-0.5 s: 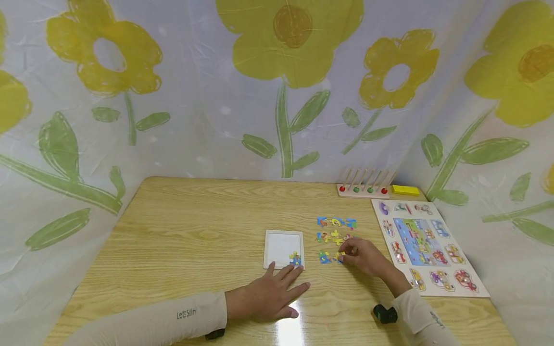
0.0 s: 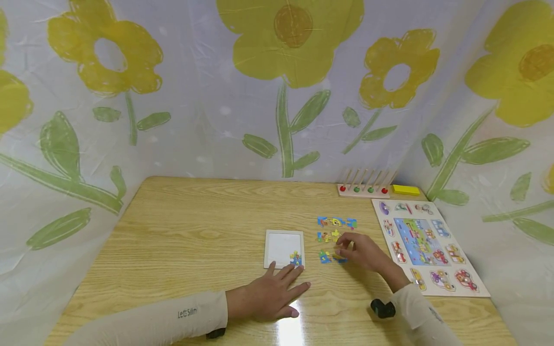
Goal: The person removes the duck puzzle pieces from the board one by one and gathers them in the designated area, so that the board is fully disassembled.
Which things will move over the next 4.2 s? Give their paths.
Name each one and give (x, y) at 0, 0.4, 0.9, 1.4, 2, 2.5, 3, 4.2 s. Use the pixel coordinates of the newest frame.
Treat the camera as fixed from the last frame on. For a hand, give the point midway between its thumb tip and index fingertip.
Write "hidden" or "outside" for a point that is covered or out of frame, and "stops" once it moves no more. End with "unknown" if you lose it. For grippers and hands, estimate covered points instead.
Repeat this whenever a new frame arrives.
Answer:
right hand: (328, 247) (305, 250) (289, 253) (289, 254) (291, 255) (292, 255) (293, 254) (293, 249)

